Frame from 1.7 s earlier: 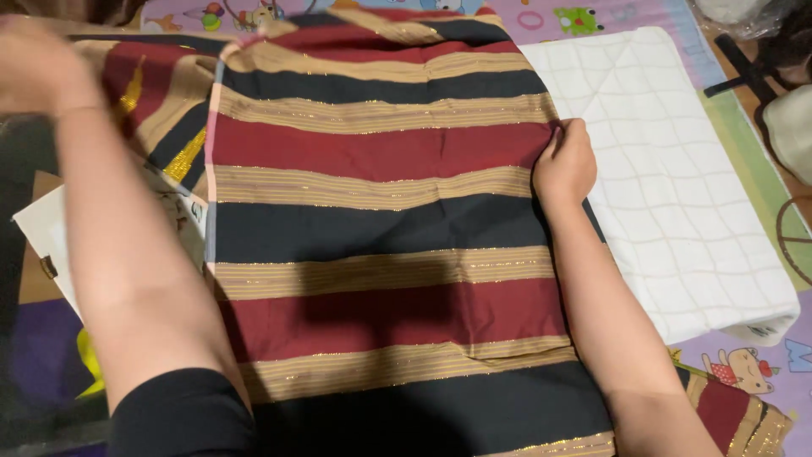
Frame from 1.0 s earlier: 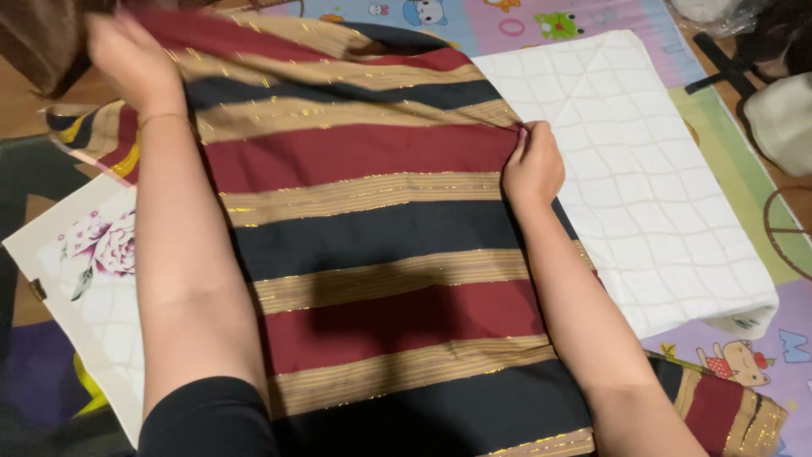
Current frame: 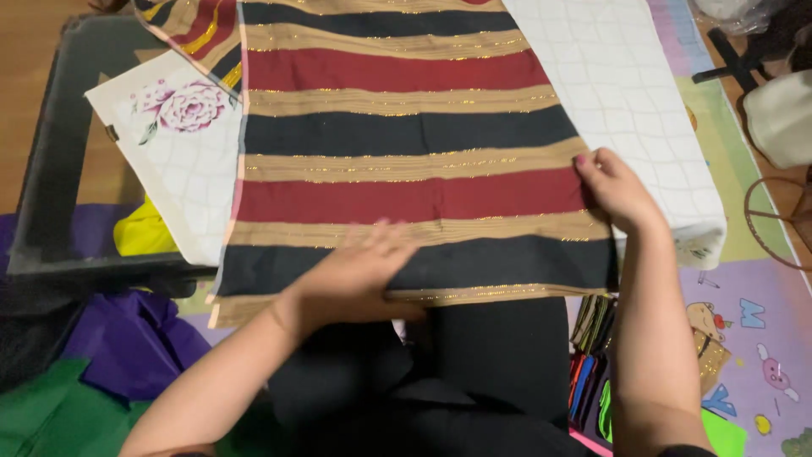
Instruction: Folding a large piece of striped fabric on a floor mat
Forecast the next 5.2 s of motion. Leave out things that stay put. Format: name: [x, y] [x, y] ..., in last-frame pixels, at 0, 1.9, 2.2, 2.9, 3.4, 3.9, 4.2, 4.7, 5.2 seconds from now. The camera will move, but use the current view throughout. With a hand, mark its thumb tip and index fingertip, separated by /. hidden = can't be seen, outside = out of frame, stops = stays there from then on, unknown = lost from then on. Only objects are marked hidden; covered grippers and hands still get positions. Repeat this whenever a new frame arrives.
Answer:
large red, black and gold striped fabric: [406, 140] [322, 174] [324, 183] [382, 185] [391, 215] [395, 211] [378, 194] [392, 191] [388, 195]
left hand: [418, 320]/[424, 239] [422, 356]/[408, 358] [354, 359]/[361, 357] [213, 393]/[245, 362] unknown
right hand: [580, 162]/[581, 172] [491, 40]/[490, 47] unknown

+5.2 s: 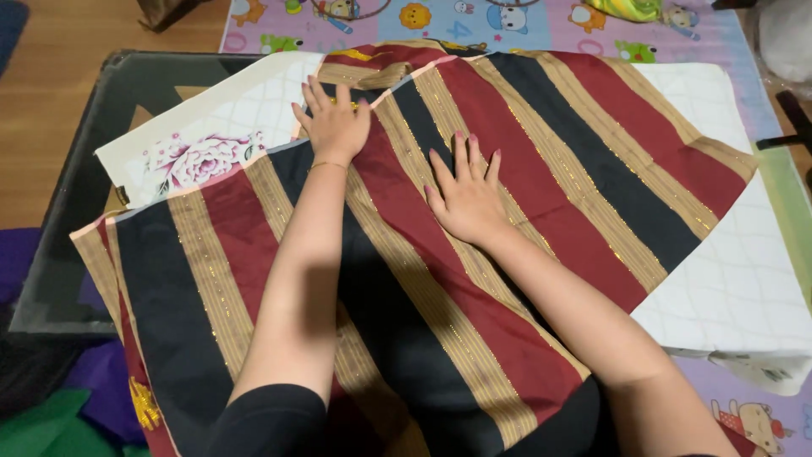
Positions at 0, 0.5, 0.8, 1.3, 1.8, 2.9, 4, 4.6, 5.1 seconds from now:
large red, black and gold striped fabric: [412, 235] [411, 227] [414, 223] [410, 227] [413, 224] [434, 289] [445, 301] [451, 301] [456, 304]
left hand: [365, 102]/[347, 85] [367, 104]/[345, 86] [368, 103]/[340, 64] [359, 86]/[325, 69] [334, 68]/outside [478, 184]/[488, 166] [482, 195]/[503, 125] [497, 202]/[493, 172] [514, 145]/[513, 117]
right hand: [429, 187]/[435, 151] [444, 109]/[432, 69] [431, 103]/[433, 74] [438, 114]/[432, 83] [473, 108]/[470, 90] [553, 146]/[557, 125] [596, 125]/[604, 101] [532, 166]/[531, 126] [519, 151]/[527, 132]

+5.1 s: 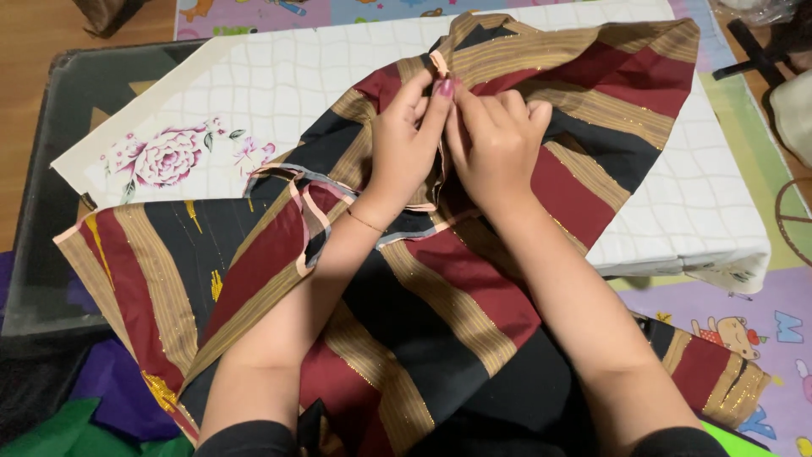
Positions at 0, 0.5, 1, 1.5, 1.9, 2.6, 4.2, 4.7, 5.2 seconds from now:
large red, black and gold striped fabric: [419, 260] [416, 261] [417, 266] [417, 266] [416, 264] [415, 265] [416, 243] [420, 237] [390, 203]
left hand: [448, 96]/[444, 70] [442, 111]/[429, 81] [433, 107]/[437, 95] [429, 103]/[433, 96] [423, 102]/[431, 93] [424, 101]/[430, 92] [313, 218]/[318, 187] [240, 189]/[250, 180] [205, 91]/[207, 24]
right hand: [454, 101]/[456, 81] [457, 101]/[459, 84] [442, 106]/[442, 94] [440, 112]/[435, 93] [436, 122]/[430, 92] [444, 129]/[423, 105] unknown

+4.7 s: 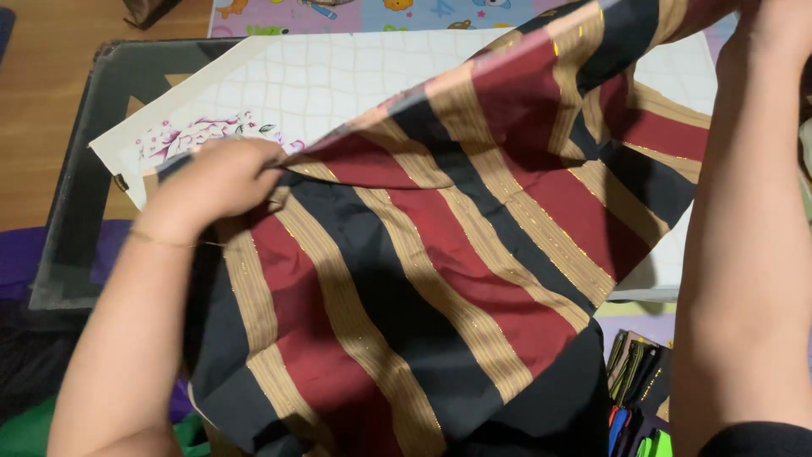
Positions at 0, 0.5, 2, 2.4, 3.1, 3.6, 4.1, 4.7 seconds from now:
large red, black and gold striped fabric: [438, 235] [410, 199] [405, 202] [403, 204] [411, 195] [405, 203] [410, 206] [428, 202]
left hand: [267, 175]/[277, 168] [243, 77]/[251, 12] [298, 379]/[322, 328] [310, 393]/[328, 333] [219, 126]/[184, 110] [136, 116]/[134, 112] [132, 105]/[131, 106] [158, 90]/[146, 82]

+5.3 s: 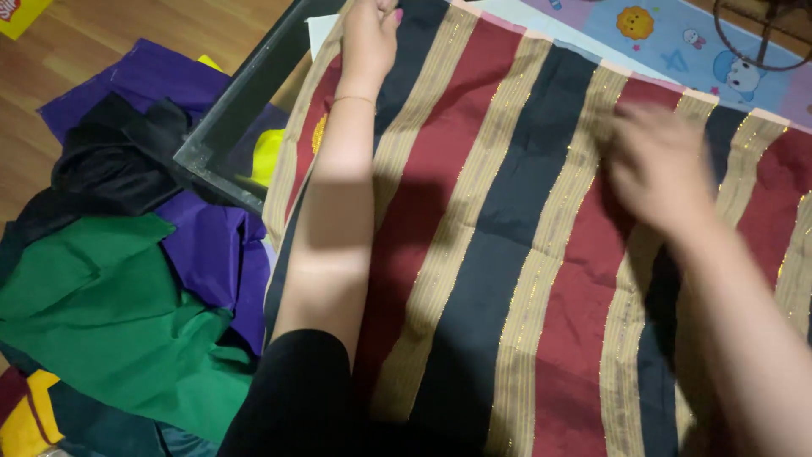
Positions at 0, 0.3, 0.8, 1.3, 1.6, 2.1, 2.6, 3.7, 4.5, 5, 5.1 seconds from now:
large red, black and gold striped fabric: [571, 267] [568, 258] [568, 262] [575, 251] [577, 247] [582, 256] [592, 248] [569, 239] [555, 241] [527, 230] [539, 228]
left hand: [397, 16]/[392, 17] [392, 4]/outside outside/[370, 2] [359, 73]/[348, 76] [355, 120]/[335, 104] [297, 211]/[290, 217] [327, 204]/[311, 185] [608, 220]/[624, 179] [609, 218]/[627, 171] [714, 251]/[736, 204] outside
right hand: [622, 160]/[609, 117] [448, 101]/[444, 60] [446, 105]/[453, 70] [446, 99]/[456, 67] [443, 102]/[453, 64] [455, 105]/[463, 61] [671, 226]/[687, 180] [788, 171]/[810, 142] outside outside outside

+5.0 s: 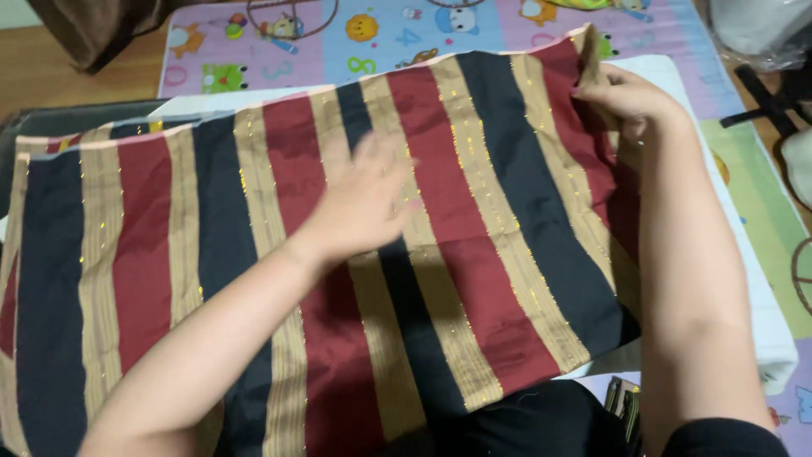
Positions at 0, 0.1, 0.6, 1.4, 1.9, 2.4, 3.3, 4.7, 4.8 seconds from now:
large red, black and gold striped fabric: [330, 260] [332, 255] [342, 242] [331, 250] [335, 244] [335, 241] [358, 267] [380, 237] [383, 235]
left hand: [417, 208]/[408, 165] [487, 185]/[483, 141] [499, 106]/[491, 111] [484, 112]/[469, 87] [482, 107]/[447, 88] [488, 112]/[452, 81] [559, 70]/[531, 46] [558, 60]/[569, 18] [583, 64]/[609, 30]
right hand: [583, 93]/[589, 93] [581, 91]/[582, 87] [540, 115]/[542, 118] [582, 66]/[577, 62] [548, 27]/[544, 8] [531, 54]/[543, 31] [632, 222]/[626, 214] [636, 74]/[630, 87] [630, 78]/[628, 92]

